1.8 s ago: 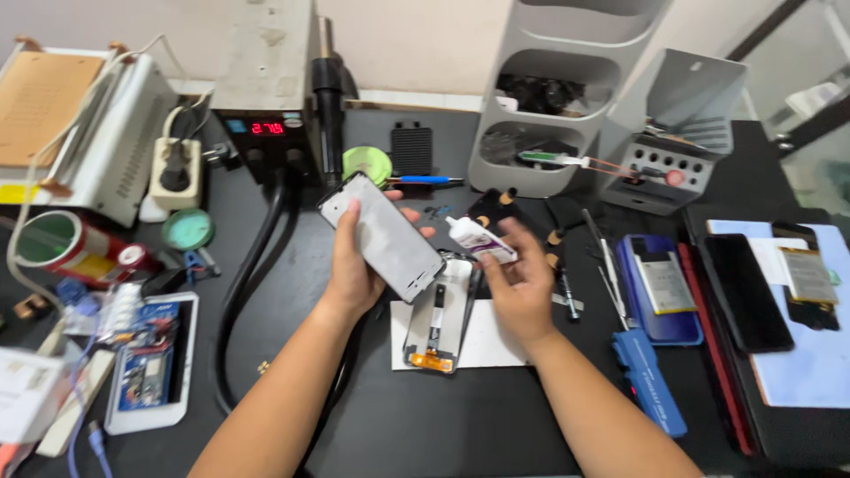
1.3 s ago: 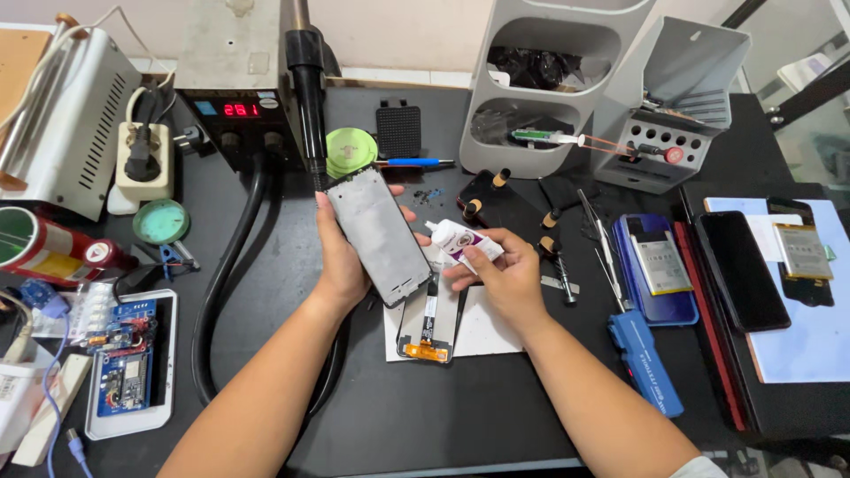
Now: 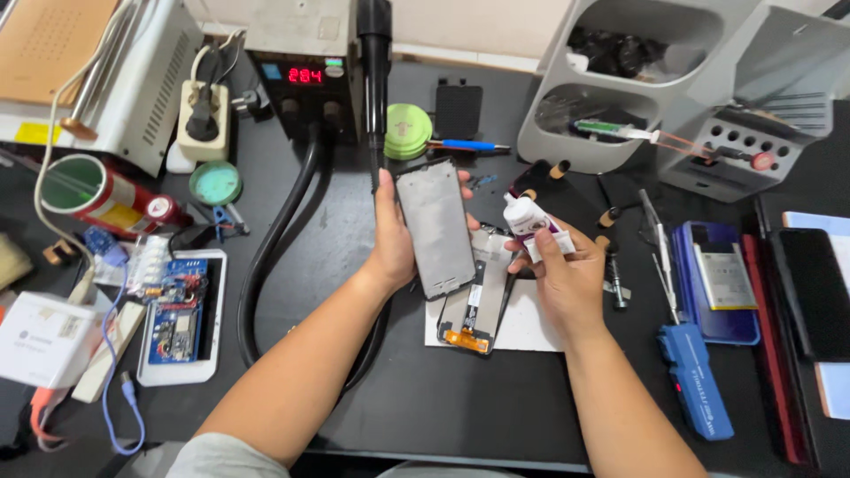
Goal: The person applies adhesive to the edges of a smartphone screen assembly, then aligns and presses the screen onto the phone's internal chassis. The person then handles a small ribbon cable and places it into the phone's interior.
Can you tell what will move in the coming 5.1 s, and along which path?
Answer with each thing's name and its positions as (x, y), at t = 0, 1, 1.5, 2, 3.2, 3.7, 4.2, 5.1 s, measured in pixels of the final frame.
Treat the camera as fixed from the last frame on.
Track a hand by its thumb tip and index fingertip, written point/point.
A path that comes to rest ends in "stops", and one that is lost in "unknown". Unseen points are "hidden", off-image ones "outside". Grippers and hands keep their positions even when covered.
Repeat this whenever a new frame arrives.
black phone chassis with silver plate: (436, 228) (462, 250) (476, 269) (476, 268) (475, 272) (476, 274) stops
white and purple glue tube: (537, 228) (512, 245) (514, 244) (513, 245) (514, 251) (510, 253) (509, 256) (505, 259)
left hand: (379, 169)/(464, 175) (422, 184)/(494, 199) (447, 202)/(514, 223) (446, 203)/(514, 223) (446, 208)/(517, 228) (444, 207)/(518, 231) (447, 210)/(518, 236) (452, 215)/(519, 239)
right hand: (540, 229)/(528, 210) (509, 251)/(508, 236) (507, 249)/(514, 237) (508, 249)/(517, 240) (508, 253)/(517, 248) (506, 256)/(515, 250) (504, 257)/(513, 251) (500, 260)/(511, 255)

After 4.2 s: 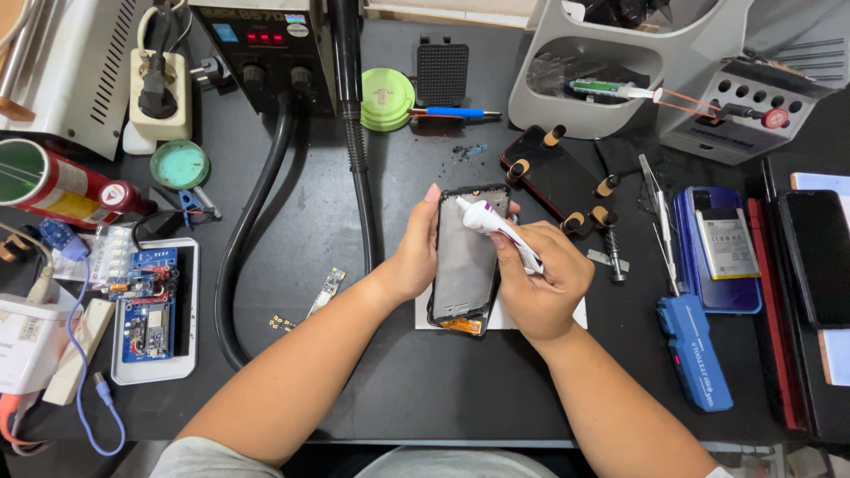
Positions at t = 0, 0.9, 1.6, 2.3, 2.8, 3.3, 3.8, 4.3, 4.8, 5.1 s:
white and purple glue tube: (501, 231) (497, 235) (493, 238) (489, 241) (485, 244) (482, 245) (476, 249) (474, 251) stops
left hand: (435, 184)/(510, 208) (440, 189)/(511, 212) (440, 191)/(512, 213) (435, 186)/(510, 210) (431, 189)/(509, 209) (429, 187)/(508, 205) (425, 187)/(505, 204) (421, 185)/(504, 203) (417, 183)/(501, 201) (415, 180)/(501, 199)
right hand: (496, 232)/(505, 226) (492, 236)/(503, 230) (489, 241)/(498, 234) (487, 243)/(494, 233) (483, 244)/(490, 234) (480, 248)/(489, 236) (478, 250)/(485, 239) (475, 255)/(482, 243) stops

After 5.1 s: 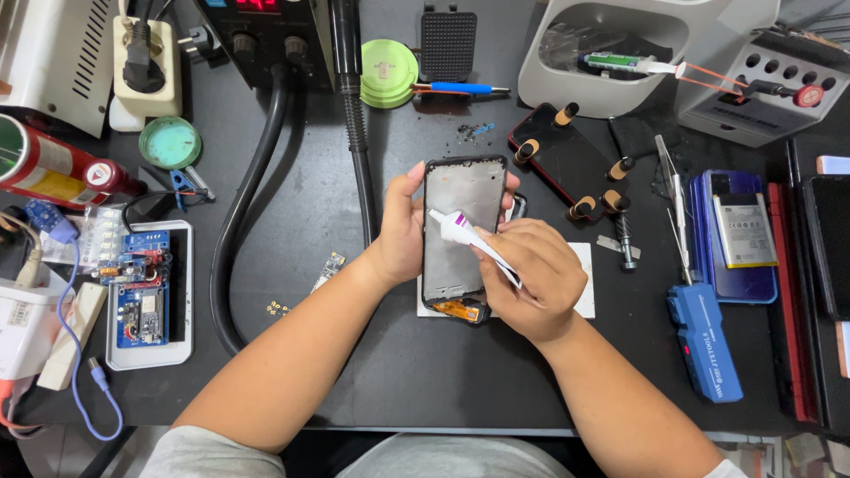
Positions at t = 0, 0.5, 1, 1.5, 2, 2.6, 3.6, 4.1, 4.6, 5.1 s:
black phone chassis with silver plate: (461, 230) (457, 226) (457, 223) (456, 221) (455, 218) (454, 216) (444, 208) (435, 191) (423, 184) (434, 195)
white and purple glue tube: (473, 239) (468, 241) (466, 244) (465, 248) (464, 249) (462, 249) (454, 259) (491, 242) (430, 322) (519, 274)
left hand: (418, 160)/(507, 181) (413, 159)/(505, 176) (412, 156)/(502, 172) (410, 153)/(500, 167) (411, 151)/(499, 163) (410, 150)/(499, 161) (395, 142)/(486, 147) (369, 130)/(470, 119) (355, 142)/(427, 104) (362, 144)/(459, 117)
right hand: (476, 245)/(485, 234) (473, 247)/(477, 234) (472, 249)/(476, 237) (470, 252)/(473, 239) (469, 254)/(474, 239) (468, 256)/(471, 240) (464, 263)/(463, 246) (486, 252)/(509, 219) (437, 319)/(432, 302) (528, 287)/(537, 256)

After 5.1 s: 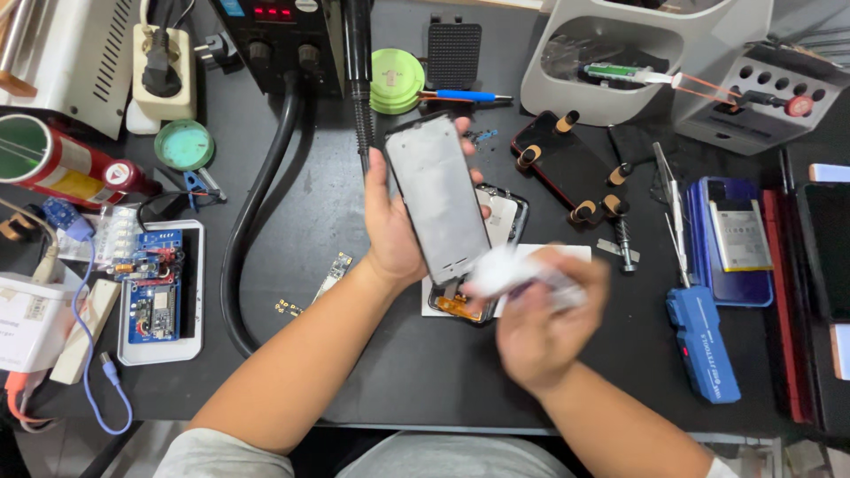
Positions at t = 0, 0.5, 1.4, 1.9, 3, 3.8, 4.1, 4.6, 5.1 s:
black phone chassis with silver plate: (438, 199) (406, 179) (422, 137) (428, 149) (429, 156) (436, 186) (441, 193) stops
white and purple glue tube: (521, 276) (527, 247) (485, 194) (464, 206) (466, 208) (488, 257) (481, 265) stops
left hand: (370, 149)/(464, 124) (321, 140)/(420, 97) (335, 99)/(452, 66) (341, 108)/(464, 90) (336, 120)/(449, 96) (317, 150)/(462, 112) (328, 156)/(473, 122) stops
right hand: (530, 289)/(539, 258) (522, 280)/(546, 233) (488, 201)/(494, 175) (469, 216)/(476, 193) (464, 214)/(471, 191) (488, 261)/(499, 238) (485, 273)/(494, 249) stops

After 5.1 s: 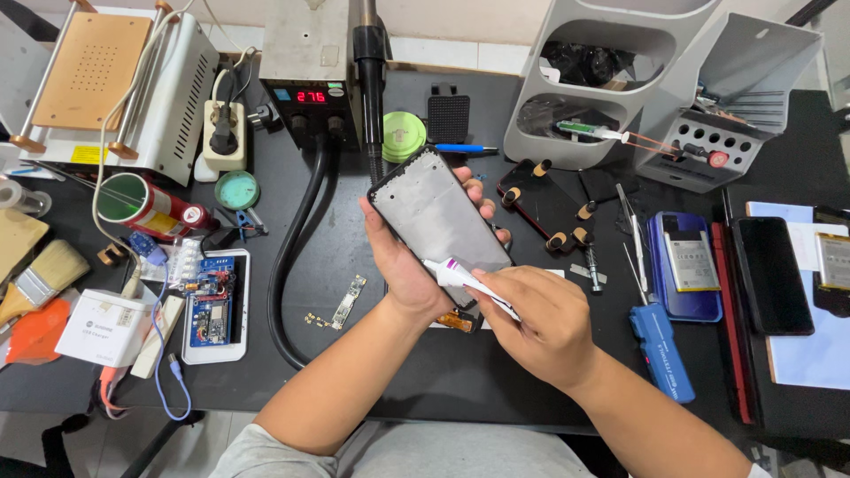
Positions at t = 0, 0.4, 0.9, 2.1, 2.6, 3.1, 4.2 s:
white and purple glue tube: (469, 283) (468, 282) (470, 288) (474, 298) (476, 304) (478, 305) (485, 310)
left hand: (353, 200)/(464, 171) (353, 201)/(462, 171) (355, 202)/(463, 177) (346, 203)/(454, 175) (341, 199)/(451, 170) (337, 198)/(446, 168) (356, 184)/(457, 170)
right hand: (475, 290)/(480, 272) (475, 291)/(477, 274) (480, 297)/(477, 276) (481, 308)/(479, 287) (487, 315)/(482, 292) (488, 316)/(483, 294) (500, 325)/(491, 299)

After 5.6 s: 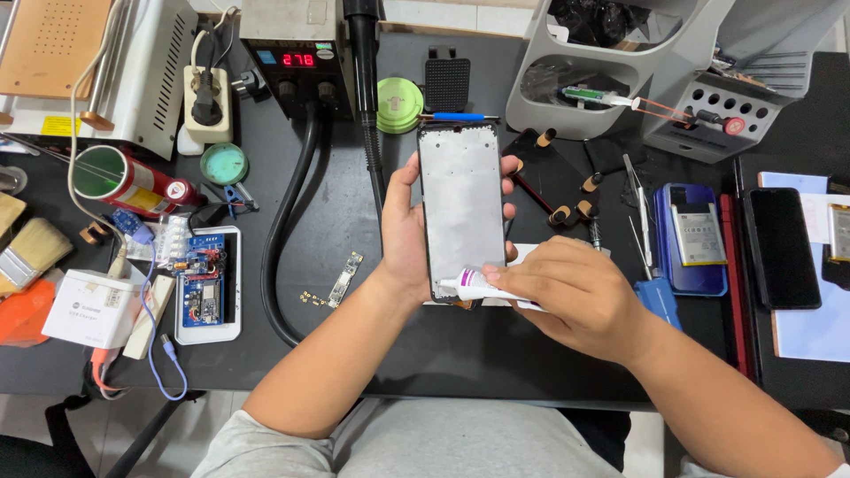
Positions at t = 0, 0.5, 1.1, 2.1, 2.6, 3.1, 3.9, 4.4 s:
black phone chassis with silver plate: (462, 212) (462, 213) (463, 214) (479, 227) stops
white and purple glue tube: (490, 288) (486, 292) (483, 297) (483, 306) (487, 308) (492, 309) (508, 308) (516, 310)
left hand: (413, 154)/(513, 160) (413, 155)/(513, 161) (414, 157)/(514, 162) (440, 166)/(522, 177) (445, 167)/(529, 180) stops
right hand: (505, 303)/(493, 276) (502, 306)/(488, 279) (507, 309)/(487, 285) (515, 317)/(488, 299) (516, 316)/(488, 300) (522, 316)/(496, 301) (543, 317)/(512, 298) (552, 319)/(516, 301)

